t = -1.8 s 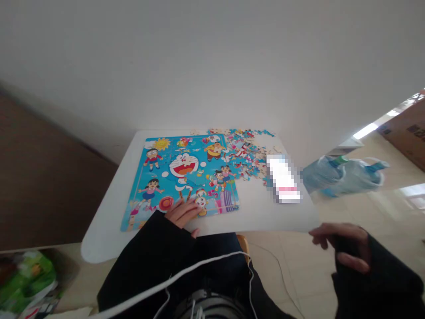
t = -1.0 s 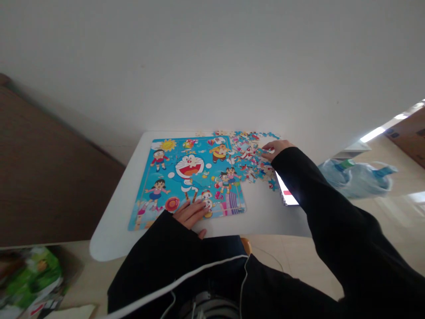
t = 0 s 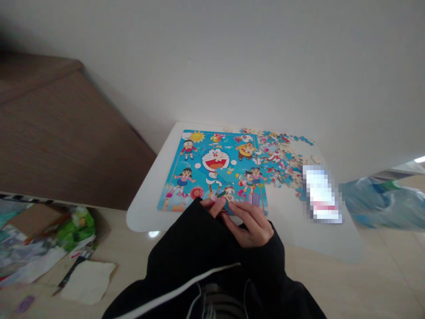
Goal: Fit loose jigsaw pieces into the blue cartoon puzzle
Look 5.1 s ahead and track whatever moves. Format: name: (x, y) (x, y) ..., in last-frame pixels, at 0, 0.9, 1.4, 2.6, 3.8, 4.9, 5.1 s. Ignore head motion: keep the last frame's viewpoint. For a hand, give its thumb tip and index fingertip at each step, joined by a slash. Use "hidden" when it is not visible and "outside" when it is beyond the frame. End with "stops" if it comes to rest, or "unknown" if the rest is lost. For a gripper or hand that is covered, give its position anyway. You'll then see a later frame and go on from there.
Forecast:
pink and blue jigsaw piece: (226, 206) (243, 198) (245, 198) stops
right hand: (228, 212)/(227, 207) (246, 200)/(248, 198) stops

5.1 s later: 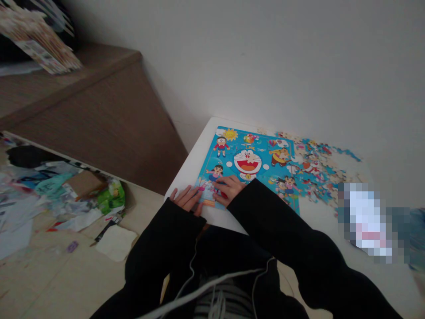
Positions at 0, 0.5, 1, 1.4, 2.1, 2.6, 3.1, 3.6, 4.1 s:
jigsaw piece with a boy's face: hidden hidden hidden hidden (312, 157) (284, 190) (279, 183) (283, 183) (283, 184)
left hand: (200, 200)/(202, 192) (208, 204)/(209, 190) (209, 202)/(210, 187) (208, 201)/(209, 187) (223, 202)/(222, 185) (282, 222)/(282, 199) (274, 200)/(272, 189) (281, 203)/(280, 185) (280, 205)/(282, 189)
right hand: (213, 193)/(212, 184) (212, 194)/(209, 187) (211, 199)/(210, 185) (314, 153)/(306, 147) (314, 162)/(312, 154) (287, 200)/(282, 186) (281, 187)/(282, 178) (291, 188)/(287, 185) (292, 189)/(287, 189)

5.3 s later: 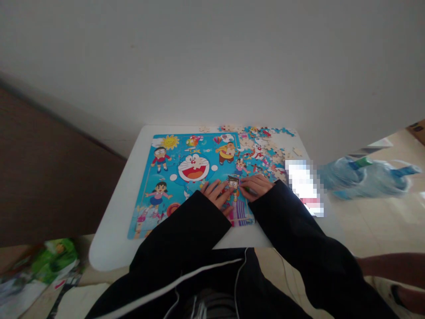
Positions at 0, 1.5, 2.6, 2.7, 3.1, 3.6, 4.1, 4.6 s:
blue jigsaw piece with dark hair detail: hidden hidden hidden hidden hidden hidden (279, 155) (178, 194)
left hand: (232, 204)/(233, 188) (233, 203)/(233, 185) (234, 203)/(234, 185) (234, 203)/(234, 184) (234, 202)/(234, 184) (233, 200)/(234, 184) (238, 201)/(236, 183) (170, 232)/(163, 216)
right hand: (241, 185)/(239, 188) (243, 183)/(240, 184) (243, 183)/(240, 183) (243, 182)/(240, 183) (245, 182)/(241, 183) (274, 156)/(276, 150) (276, 157)/(277, 151) (178, 200)/(174, 193)

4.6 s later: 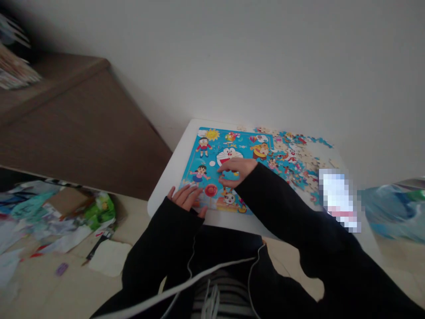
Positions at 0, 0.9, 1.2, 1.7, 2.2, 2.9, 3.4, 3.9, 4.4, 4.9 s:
blue jigsaw piece with dark hair detail: (220, 175) (196, 175) (197, 176) (199, 173) (198, 173) (198, 174) (195, 175) stops
left hand: (206, 204)/(203, 190) (192, 191)/(192, 180) (193, 191)/(193, 180) (192, 190)/(192, 179) (190, 188)/(190, 178) (190, 187)/(190, 178) (193, 181)/(192, 171) (185, 179)/(189, 177) stops
right hand: (219, 179)/(216, 173) (199, 175)/(196, 174) (199, 175)/(196, 174) (201, 174)/(198, 171) (199, 176)/(197, 173) (196, 178)/(197, 173) (196, 176)/(194, 174) (195, 181)/(192, 173) (200, 176)/(194, 172) (195, 176)/(193, 171)

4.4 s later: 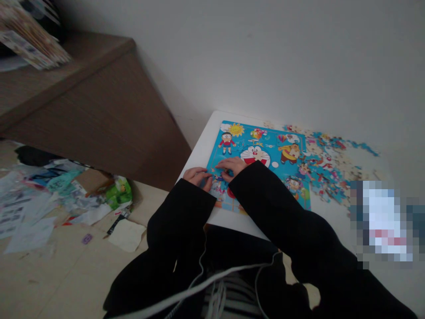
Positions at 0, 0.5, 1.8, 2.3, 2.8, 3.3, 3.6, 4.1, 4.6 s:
blue jigsaw piece with dark hair detail: (214, 173) (215, 173) (216, 175) (218, 174) (219, 175) (216, 169) (216, 169) (216, 167) (219, 164)
left hand: (211, 177)/(210, 176) (208, 177)/(209, 175) (209, 178)/(210, 173) (207, 178)/(210, 172) (214, 181)/(215, 178) (204, 178)/(206, 172) (209, 178)/(212, 170) (210, 178)/(212, 171) (214, 179)/(217, 168)
right hand: (221, 173)/(215, 168) (216, 172)/(214, 167) (217, 177)/(216, 172) (219, 178)/(217, 171) (222, 180)/(219, 173) (215, 173)/(214, 166) (217, 171)/(214, 166) (215, 171)/(212, 164) (294, 199)/(286, 196)

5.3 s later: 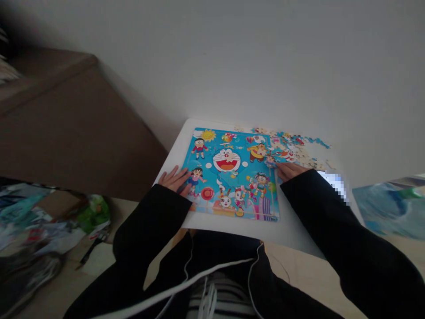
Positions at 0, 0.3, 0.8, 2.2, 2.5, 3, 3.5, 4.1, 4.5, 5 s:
blue jigsaw piece with pink dress detail: (274, 166) (249, 163) (192, 181) (196, 181) (196, 181) (196, 183) stops
left hand: (188, 184)/(191, 173) (188, 180)/(189, 168) (184, 188)/(187, 180) (192, 193)/(195, 187) (190, 194)/(195, 187) (190, 196)/(196, 190) (189, 195)/(196, 189) (188, 198)/(194, 189) (190, 199)/(194, 189) (185, 182)/(188, 175)
right hand: (279, 168)/(274, 164) (255, 167)/(249, 162) (198, 188)/(195, 186) (202, 184)/(202, 184) (200, 183)/(202, 183) (197, 184)/(196, 171) (193, 195)/(195, 174) (191, 169)/(186, 163) (190, 169)/(183, 162) (193, 177)/(191, 168)

